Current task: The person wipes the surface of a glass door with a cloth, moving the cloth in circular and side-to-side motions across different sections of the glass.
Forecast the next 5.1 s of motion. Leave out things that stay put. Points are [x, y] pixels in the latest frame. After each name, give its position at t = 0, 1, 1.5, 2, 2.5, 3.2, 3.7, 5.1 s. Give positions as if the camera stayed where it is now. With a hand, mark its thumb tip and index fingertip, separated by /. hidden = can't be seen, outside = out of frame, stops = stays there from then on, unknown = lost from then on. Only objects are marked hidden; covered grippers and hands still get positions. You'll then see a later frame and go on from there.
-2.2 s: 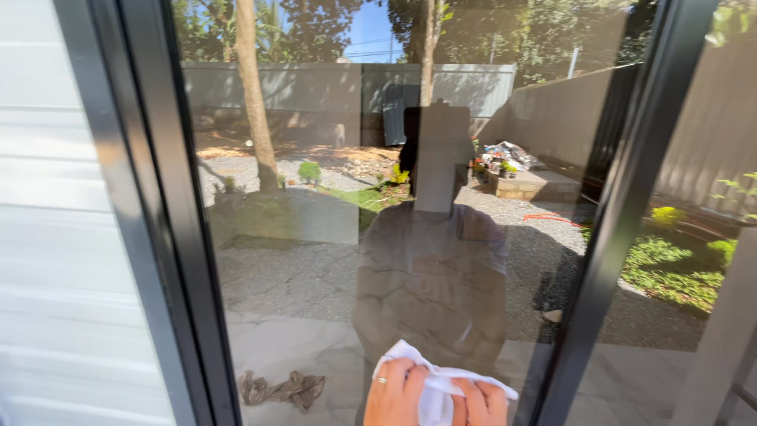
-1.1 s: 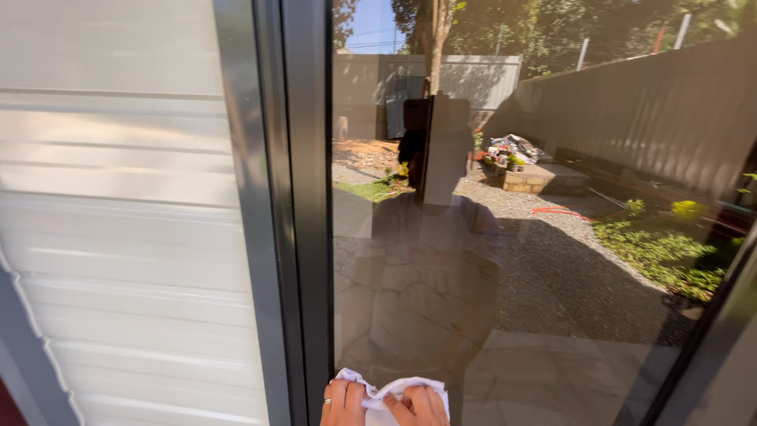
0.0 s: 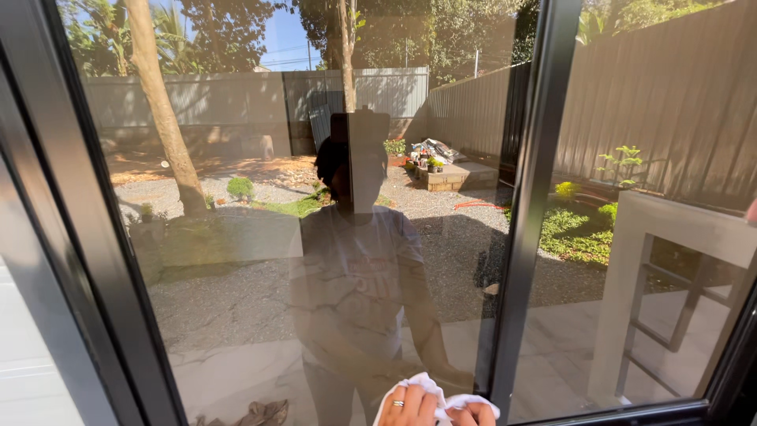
white cleaning cloth: [438, 409] [375, 224] [277, 99] [209, 117] [309, 90] [472, 109] [420, 87] [240, 87]
left hand: [439, 394]/[432, 411] [374, 221]/[367, 211] [266, 88]/[251, 73] [181, 118]/[176, 106] [290, 92]/[292, 64] [487, 103]/[488, 84] [416, 64]/[408, 47] [209, 83]/[206, 65]
right hand: [443, 400]/[456, 407] [399, 221]/[390, 209] [284, 79]/[285, 86] [176, 89]/[206, 93] [294, 64]/[327, 68] [496, 97]/[502, 112] [428, 74]/[435, 84] [260, 75]/[234, 68]

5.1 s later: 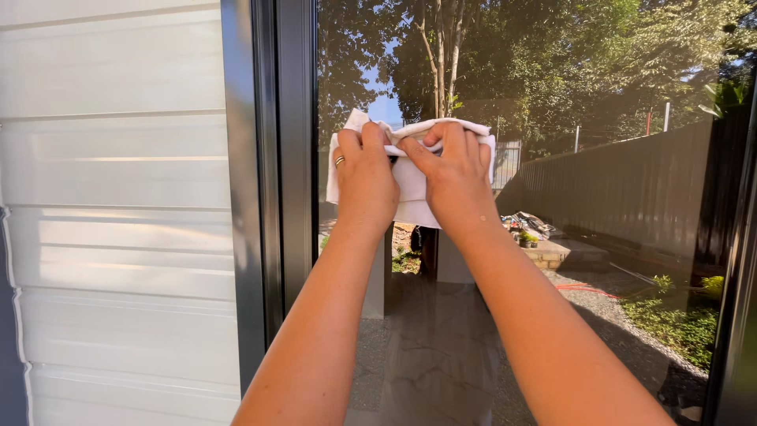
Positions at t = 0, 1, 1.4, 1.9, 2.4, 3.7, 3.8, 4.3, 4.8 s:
white cleaning cloth: [409, 169] [644, 171] [589, 171] [439, 185] [389, 199] [651, 230] [645, 230] [637, 257] [536, 200]
left hand: [383, 166]/[386, 151] [644, 152]/[647, 143] [578, 161]/[581, 142] [421, 176]/[417, 160] [369, 196]/[364, 183] [669, 213]/[666, 202] [661, 221]/[663, 203] [651, 253]/[674, 235] [532, 191]/[542, 175]
right hand: [428, 160]/[407, 154] [657, 167]/[653, 159] [583, 184]/[598, 136] [440, 187]/[430, 153] [387, 199]/[376, 168] [648, 242]/[660, 200] [644, 243]/[666, 202] [630, 272]/[662, 237] [538, 212]/[547, 170]

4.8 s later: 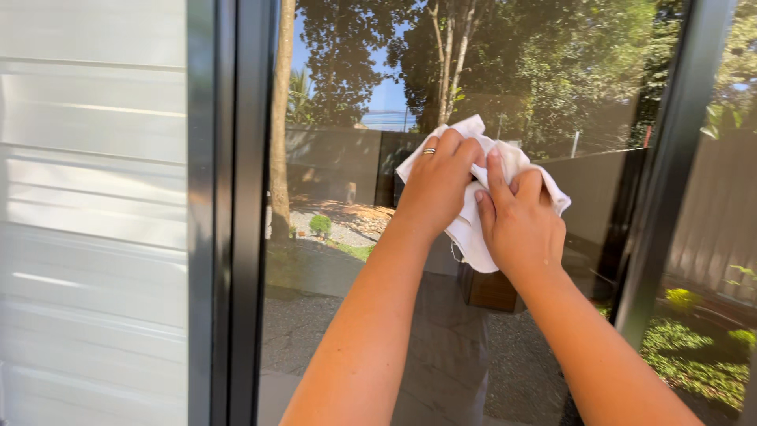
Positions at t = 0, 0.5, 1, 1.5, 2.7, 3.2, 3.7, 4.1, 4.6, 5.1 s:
white cleaning cloth: [479, 189] [352, 160] [338, 246] [345, 300] [569, 253] [589, 195] [505, 237] [369, 226] [313, 237] [362, 275]
left hand: [475, 180]/[482, 165] [341, 146]/[341, 135] [325, 242]/[327, 233] [331, 290]/[337, 287] [598, 239]/[599, 231] [586, 194]/[600, 171] [511, 233]/[520, 216] [375, 222]/[379, 208] [317, 229]/[322, 220] [356, 267]/[362, 262]
right hand: [481, 201]/[495, 163] [358, 162]/[354, 128] [345, 250]/[335, 218] [350, 302]/[338, 273] [563, 271]/[597, 243] [582, 213]/[611, 181] [493, 265]/[529, 227] [369, 255]/[395, 214] [325, 262]/[334, 225] [387, 305]/[376, 269]

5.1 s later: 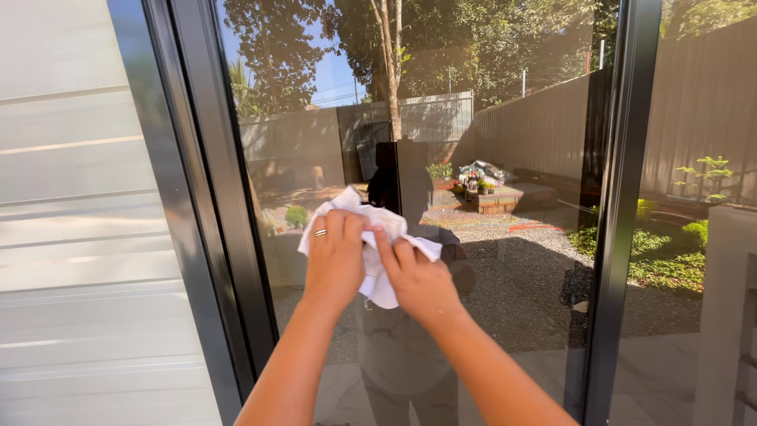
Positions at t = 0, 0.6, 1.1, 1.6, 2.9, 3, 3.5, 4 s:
white cleaning cloth: [369, 245] [532, 224] [530, 140] [415, 116] [420, 283] [447, 279] [587, 275] [565, 163]
left hand: [362, 239]/[367, 233] [547, 198]/[546, 204] [537, 116]/[539, 113] [421, 101]/[413, 96] [413, 275]/[410, 265] [442, 273]/[440, 261] [604, 257]/[608, 258] [588, 151]/[582, 137]
right hand: [396, 266]/[380, 237] [534, 248]/[548, 219] [533, 164]/[545, 127] [432, 134]/[429, 99] [448, 292]/[425, 270] [473, 291]/[453, 266] [575, 300]/[602, 268] [557, 193]/[584, 150]

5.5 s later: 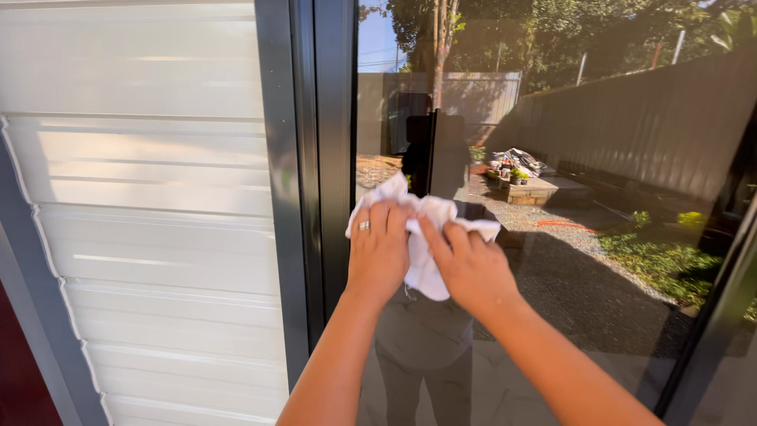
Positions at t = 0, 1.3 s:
white cleaning cloth: [419, 239] [666, 207]
left hand: [407, 228]/[410, 221] [706, 226]/[721, 194]
right hand: [439, 254]/[427, 227] [645, 241]/[666, 241]

